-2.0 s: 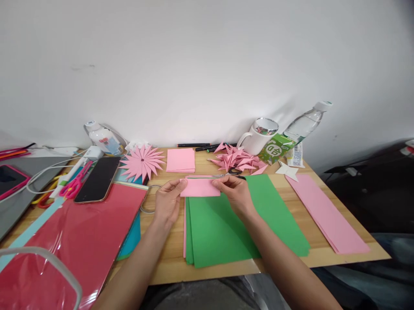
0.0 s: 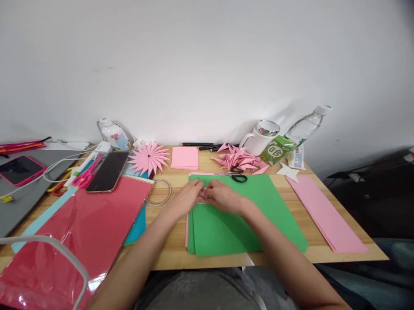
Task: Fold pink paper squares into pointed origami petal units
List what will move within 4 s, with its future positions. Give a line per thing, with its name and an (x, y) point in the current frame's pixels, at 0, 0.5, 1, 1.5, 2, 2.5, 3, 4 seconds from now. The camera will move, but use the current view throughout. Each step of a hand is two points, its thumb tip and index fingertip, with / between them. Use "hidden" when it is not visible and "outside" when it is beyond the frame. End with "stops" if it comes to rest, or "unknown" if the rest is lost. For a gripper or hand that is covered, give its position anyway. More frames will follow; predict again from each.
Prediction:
folded pink paper square: (201, 196) (211, 195) (207, 195) (206, 195) (205, 195) (200, 190) (196, 193) (196, 194)
left hand: (202, 197)/(203, 197) (206, 199)/(204, 198) (196, 202)/(192, 203) (193, 199)/(188, 194) (196, 201)/(192, 193) (192, 180)/(191, 181) (196, 176)/(198, 176) (196, 178)/(192, 182)
right hand: (205, 199)/(207, 202) (223, 197)/(223, 203) (222, 198)/(223, 202) (221, 199)/(222, 199) (209, 197)/(212, 195) (202, 199)/(209, 198) (199, 203)/(208, 200) (230, 174)/(225, 174)

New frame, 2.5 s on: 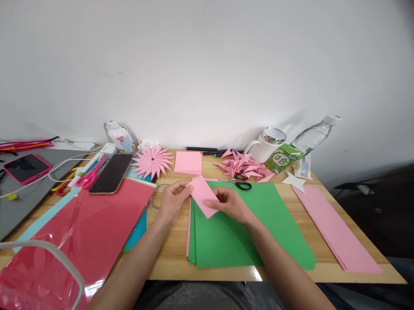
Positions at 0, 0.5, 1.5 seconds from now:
left hand: (196, 186)/(195, 186) (201, 182)/(202, 182) (200, 184)/(196, 187)
right hand: (206, 206)/(213, 205) (203, 210)/(212, 207) (235, 181)/(230, 181)

